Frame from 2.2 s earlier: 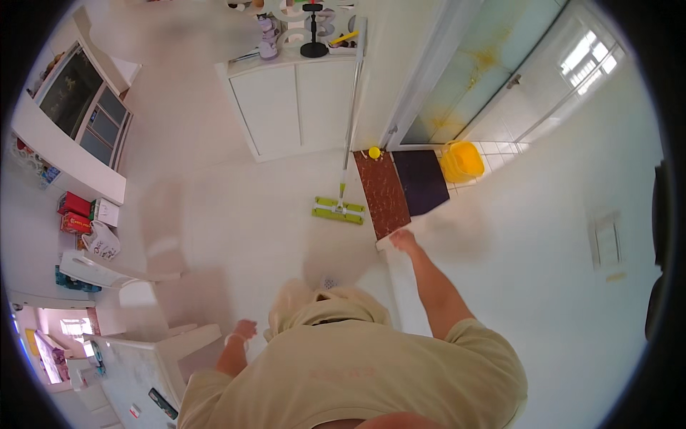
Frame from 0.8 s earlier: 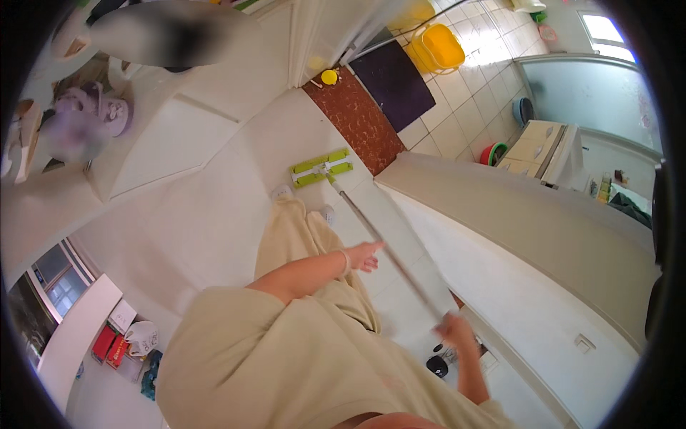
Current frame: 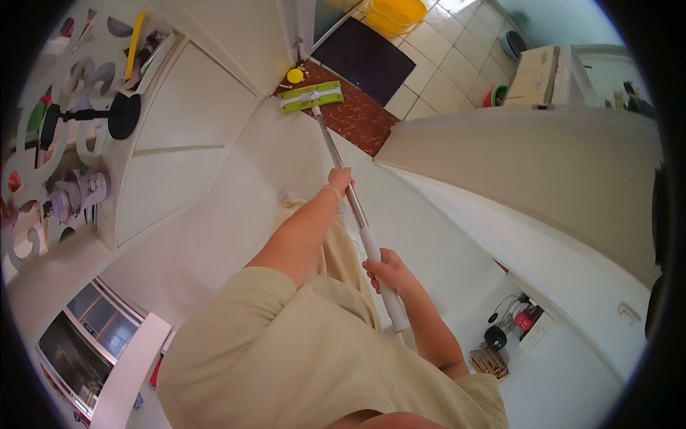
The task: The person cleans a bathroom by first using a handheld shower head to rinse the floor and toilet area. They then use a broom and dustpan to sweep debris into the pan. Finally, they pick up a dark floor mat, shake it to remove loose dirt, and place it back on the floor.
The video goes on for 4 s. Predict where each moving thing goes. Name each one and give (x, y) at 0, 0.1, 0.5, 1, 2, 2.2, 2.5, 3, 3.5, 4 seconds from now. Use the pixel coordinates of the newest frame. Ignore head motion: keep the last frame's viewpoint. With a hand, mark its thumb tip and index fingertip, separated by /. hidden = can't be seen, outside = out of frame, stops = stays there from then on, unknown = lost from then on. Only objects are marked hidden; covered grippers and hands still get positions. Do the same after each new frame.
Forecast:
green flat mop with metal handle: (347, 188) (356, 193) (396, 218) (380, 174) (404, 130) (428, 123) (443, 96) (471, 51) (521, 10) outside
left hand: (349, 171)/(349, 176) (360, 178)/(360, 182) (399, 208)/(398, 212) (379, 162)/(380, 168) (413, 126)/(411, 128) (434, 119)/(433, 122) (451, 105)/(449, 107) (474, 64)/(473, 64) (519, 19)/(519, 20) outside
right hand: (366, 268)/(372, 270) (379, 277)/(383, 277) (411, 320)/(411, 314) (403, 255)/(413, 252) (431, 186)/(424, 190) (453, 165)/(448, 169) (476, 126)/(464, 129) (495, 53)/(485, 57) (553, 10)/(554, 15) outside

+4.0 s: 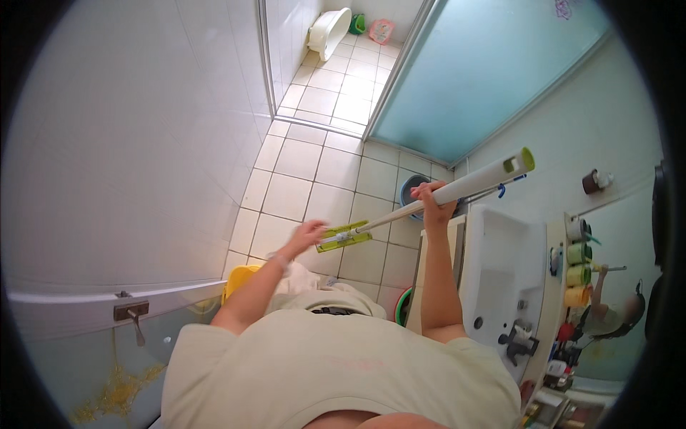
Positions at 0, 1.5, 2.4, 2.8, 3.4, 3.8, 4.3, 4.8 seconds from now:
green flat mop with metal handle: (402, 212) outside outside outside outside (441, 23) (455, 35) (456, 42)
left hand: (324, 230)/(326, 222) (329, 6)/(328, 8) outside outside outside (456, 19)/(456, 20) (454, 39)/(454, 39) (456, 43)/(455, 44)
right hand: (425, 187)/(425, 192) (354, 11)/(356, 12) (415, 42)/(415, 46) (431, 36)/(429, 38) (440, 46)/(440, 46) (436, 52)/(436, 53) (432, 54)/(431, 55) (452, 56)/(453, 59)

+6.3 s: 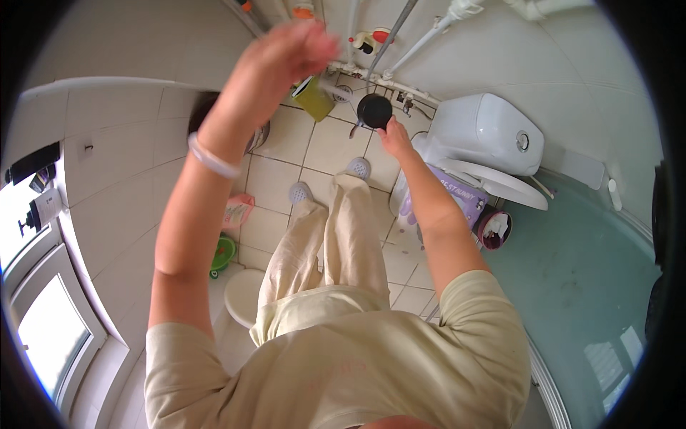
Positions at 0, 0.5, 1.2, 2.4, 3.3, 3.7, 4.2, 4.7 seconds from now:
black handheld shower head: (375, 113) (361, 97) (349, 101) (357, 104) (413, 144) (395, 133) (323, 133) (311, 129)
left hand: (295, 31)/(323, 28) (262, 286)/(265, 294) (266, 295)/(270, 299) (269, 300)/(274, 303) (267, 297)/(271, 300) (264, 297)/(268, 299) (267, 304)/(271, 306) (269, 307)/(276, 310)
right hand: (380, 129)/(390, 120) (363, 114)/(374, 106) (353, 118)/(365, 110) (358, 120)/(370, 115) (399, 151)/(410, 151) (383, 143)/(388, 142) (327, 149)/(339, 142) (314, 143)/(326, 136)

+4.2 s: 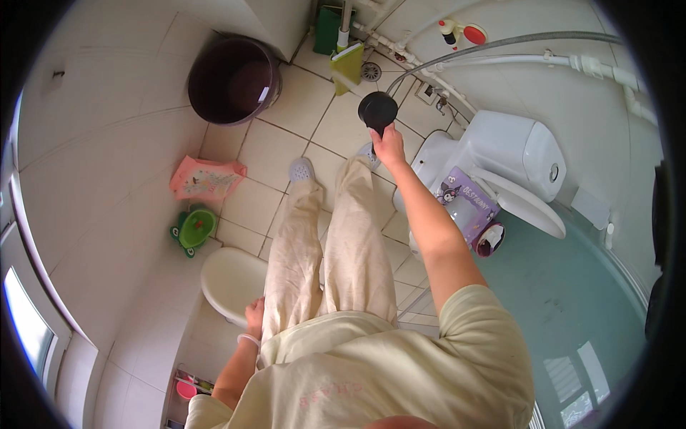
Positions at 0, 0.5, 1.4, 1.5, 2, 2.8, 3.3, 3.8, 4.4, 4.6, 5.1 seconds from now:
black handheld shower head: (377, 113) (368, 104) (384, 116) (384, 121) (379, 112) (316, 19) (322, 19) (324, 64) (411, 82) (415, 84) (415, 112)
left hand: (261, 298)/(265, 300) (264, 302)/(271, 305) (263, 301)/(270, 304) (262, 301)/(269, 304) (261, 298)/(267, 303) (285, 308)/(292, 314) (289, 310)/(296, 315) (281, 308)/(286, 317) (261, 298)/(267, 305) (257, 296)/(263, 302) (253, 291)/(258, 296)
right hand: (372, 132)/(385, 127) (359, 121)/(373, 117) (377, 133)/(389, 128) (380, 139)/(392, 134) (370, 129)/(383, 122) (320, 33)/(330, 26) (326, 35)/(341, 29) (331, 81)/(342, 70) (399, 99)/(408, 93) (404, 101)/(413, 96) (409, 128)/(422, 127)

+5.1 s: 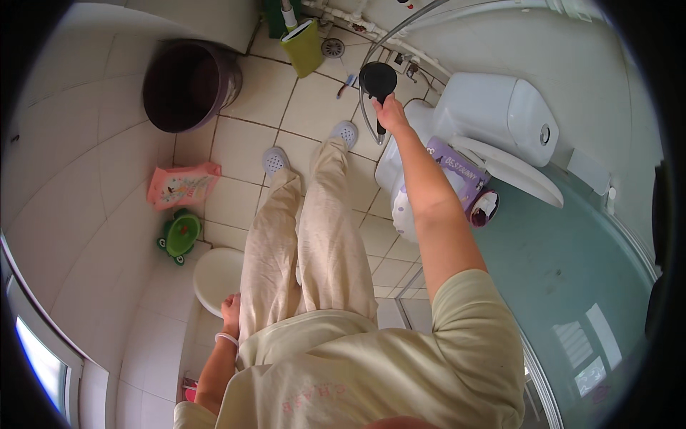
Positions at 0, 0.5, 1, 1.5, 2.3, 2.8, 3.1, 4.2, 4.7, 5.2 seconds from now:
black handheld shower head: (378, 83) (383, 73) (383, 90) (372, 92) (348, 94) (339, 90) (323, 99) (361, 106) (429, 148) (446, 172)
left hand: (237, 293)/(243, 297) (237, 292)/(243, 296) (237, 294)/(243, 298) (238, 294)/(244, 298) (238, 294)/(245, 299) (240, 296)/(246, 299) (239, 296)/(246, 300) (237, 293)/(242, 297) (230, 271)/(229, 275) (415, 11)/outside
right hand: (374, 101)/(389, 98) (373, 90)/(380, 83) (376, 107)/(383, 104) (362, 110)/(373, 101) (340, 115)/(353, 104) (332, 110)/(346, 99) (322, 120)/(338, 114) (358, 125)/(372, 122) (408, 152)/(412, 154) (424, 174)/(429, 177)

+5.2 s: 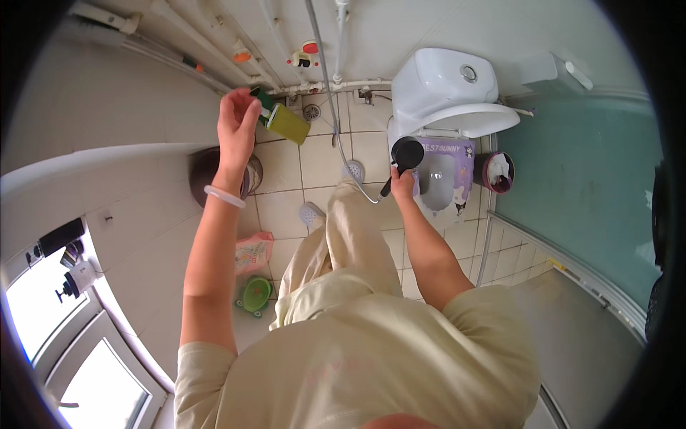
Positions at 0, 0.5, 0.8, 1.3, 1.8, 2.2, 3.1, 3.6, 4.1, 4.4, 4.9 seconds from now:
black handheld shower head: (406, 156) (413, 167) (414, 160) (366, 142) (465, 64) (499, 77) (499, 77) (499, 77) (499, 77) hidden hidden
left hand: (258, 106)/(252, 96) (274, 129)/(270, 115) (264, 151)/(260, 138) outside (269, 96)/(277, 98) (278, 264)/(275, 268) (419, 279)/(416, 275) (475, 265)/(472, 263) (520, 256)/(519, 252) (556, 289)/(555, 285) (559, 246)/(556, 242)
right hand: (393, 167)/(403, 167) (403, 180)/(411, 180) (401, 175)/(411, 172) (364, 163)/(372, 159) (440, 64)/(443, 68) (464, 64)/(464, 66) (431, 321)/(428, 320) (456, 344)/(456, 344) (501, 324)/(499, 322) (511, 317)/(509, 318) (580, 253)/(579, 252)

